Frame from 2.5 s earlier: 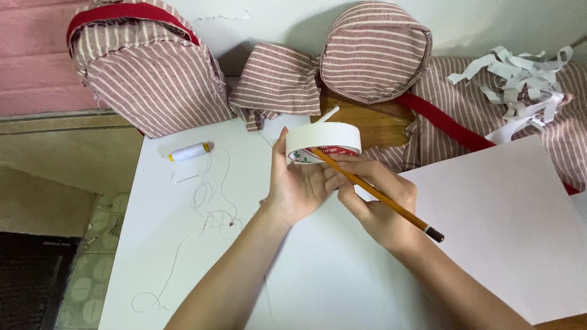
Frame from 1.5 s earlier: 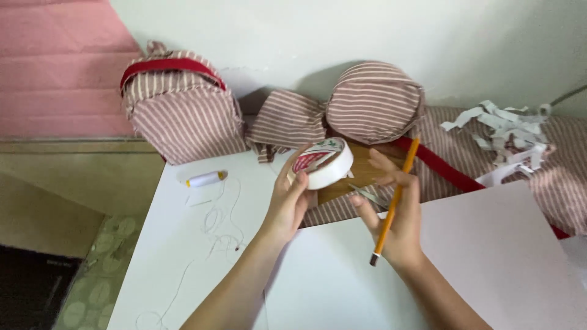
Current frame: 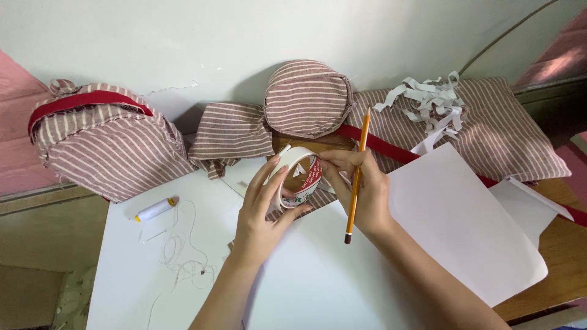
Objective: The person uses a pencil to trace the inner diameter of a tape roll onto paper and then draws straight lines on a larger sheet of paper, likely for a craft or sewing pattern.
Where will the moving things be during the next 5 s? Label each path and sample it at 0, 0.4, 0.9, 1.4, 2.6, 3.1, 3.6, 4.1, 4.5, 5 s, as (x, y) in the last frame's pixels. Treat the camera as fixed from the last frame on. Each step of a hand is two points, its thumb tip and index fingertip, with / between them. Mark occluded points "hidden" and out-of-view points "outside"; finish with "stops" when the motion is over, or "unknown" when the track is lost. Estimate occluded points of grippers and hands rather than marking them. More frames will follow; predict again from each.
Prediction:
white tape roll: (296, 177) (296, 176) (286, 170) (280, 168) (277, 170) (277, 170) (273, 168) (272, 163) (274, 169) (289, 174)
orange pencil: (358, 174) (405, 152) (373, 160) (351, 180) (330, 190) (327, 188) (322, 189) (358, 183) (354, 187) (355, 190)
left hand: (309, 206)/(285, 170) (309, 206)/(280, 165) (301, 199)/(258, 152) (292, 195)/(252, 149) (294, 193)/(257, 162) (296, 193)/(260, 163) (293, 193)/(246, 158) (240, 177)/(259, 163) (229, 179)/(279, 173) (253, 179)/(286, 175)
right hand: (323, 160)/(340, 171) (384, 129)/(394, 143) (339, 149)/(360, 164) (314, 167)/(336, 184) (303, 183)/(315, 194) (305, 181)/(314, 189) (316, 190)/(316, 197) (329, 171)/(346, 191) (318, 176)/(341, 192) (314, 178)/(336, 201)

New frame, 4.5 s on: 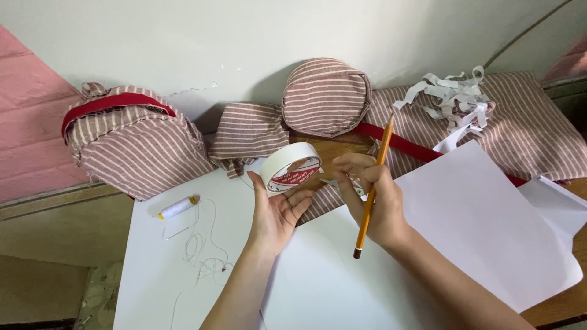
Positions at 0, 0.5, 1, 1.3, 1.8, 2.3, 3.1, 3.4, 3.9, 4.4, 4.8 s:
white tape roll: (291, 168) (306, 172) (311, 173) (315, 174) (319, 177) (309, 174) (318, 176) (320, 178) (317, 177) (300, 171) (296, 169)
orange pencil: (374, 185) (376, 188) (378, 186) (381, 186) (380, 183) (391, 179) (382, 185) (380, 183) (388, 181) (393, 172) (368, 182)
left hand: (247, 177)/(296, 172) (271, 177)/(302, 174) (279, 180)/(300, 165) (287, 180)/(305, 167) (298, 185)/(311, 173) (274, 176)/(306, 173) (287, 180)/(312, 181) (294, 186)/(311, 188) (285, 182)/(311, 184) (259, 174)/(305, 175) (255, 174)/(302, 174)
right hand: (337, 174)/(361, 190) (333, 175)/(357, 199) (337, 175)/(361, 195) (340, 173)/(363, 193) (343, 172)/(363, 190) (355, 165)/(381, 183) (344, 173)/(365, 193) (346, 174)/(365, 189) (352, 169)/(374, 187) (363, 155)/(378, 173) (331, 175)/(356, 181)

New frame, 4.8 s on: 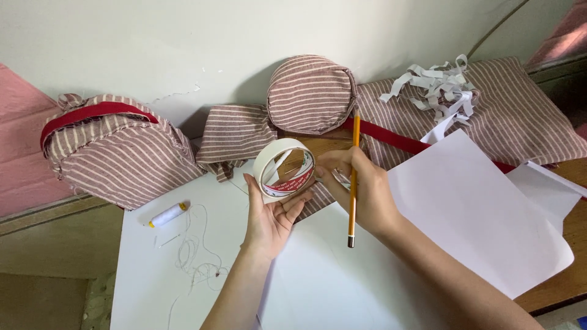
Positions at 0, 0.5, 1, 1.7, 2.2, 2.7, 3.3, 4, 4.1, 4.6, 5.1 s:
white tape roll: (284, 169) (289, 170) (284, 168) (281, 167) (291, 166) (299, 166) (306, 163) stops
orange pencil: (354, 178) (352, 178) (352, 177) (417, 137) (380, 157) (358, 171) (365, 168) stops
left hand: (243, 176)/(291, 173) (249, 178)/(292, 174) (245, 177)/(290, 171) (239, 177)/(293, 170) (261, 174)/(286, 163) (318, 195)/(270, 149) (302, 200)/(271, 151) (308, 197)/(274, 151) (305, 196)/(276, 154) (276, 182)/(267, 162) (289, 180)/(279, 156)
right hand: (317, 172)/(342, 177) (322, 172)/(338, 177) (324, 172)/(340, 177) (395, 128)/(408, 124) (347, 141)/(359, 146) (319, 167)/(337, 165) (331, 159)/(346, 164) (331, 155)/(347, 165) (331, 155)/(346, 164) (317, 160)/(341, 162) (325, 162)/(344, 164)

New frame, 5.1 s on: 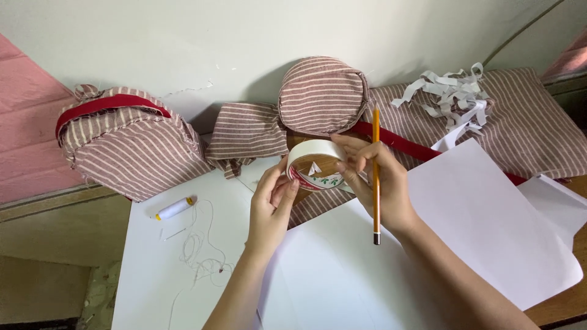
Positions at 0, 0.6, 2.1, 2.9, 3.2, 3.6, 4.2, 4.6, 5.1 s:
white tape roll: (316, 164) (298, 158) hidden hidden hidden hidden hidden hidden hidden
orange pencil: (376, 174) (397, 176) (355, 228) (357, 230) (357, 231) (357, 232) (358, 231) (358, 232) (362, 235)
left hand: (297, 181)/(288, 156) (283, 174)/(285, 158) unknown
right hand: (334, 165)/(353, 168) (408, 153)/(373, 130) (301, 217)/(299, 206) (303, 215)/(300, 204) (302, 215)/(299, 204) (302, 215)/(300, 205) stops

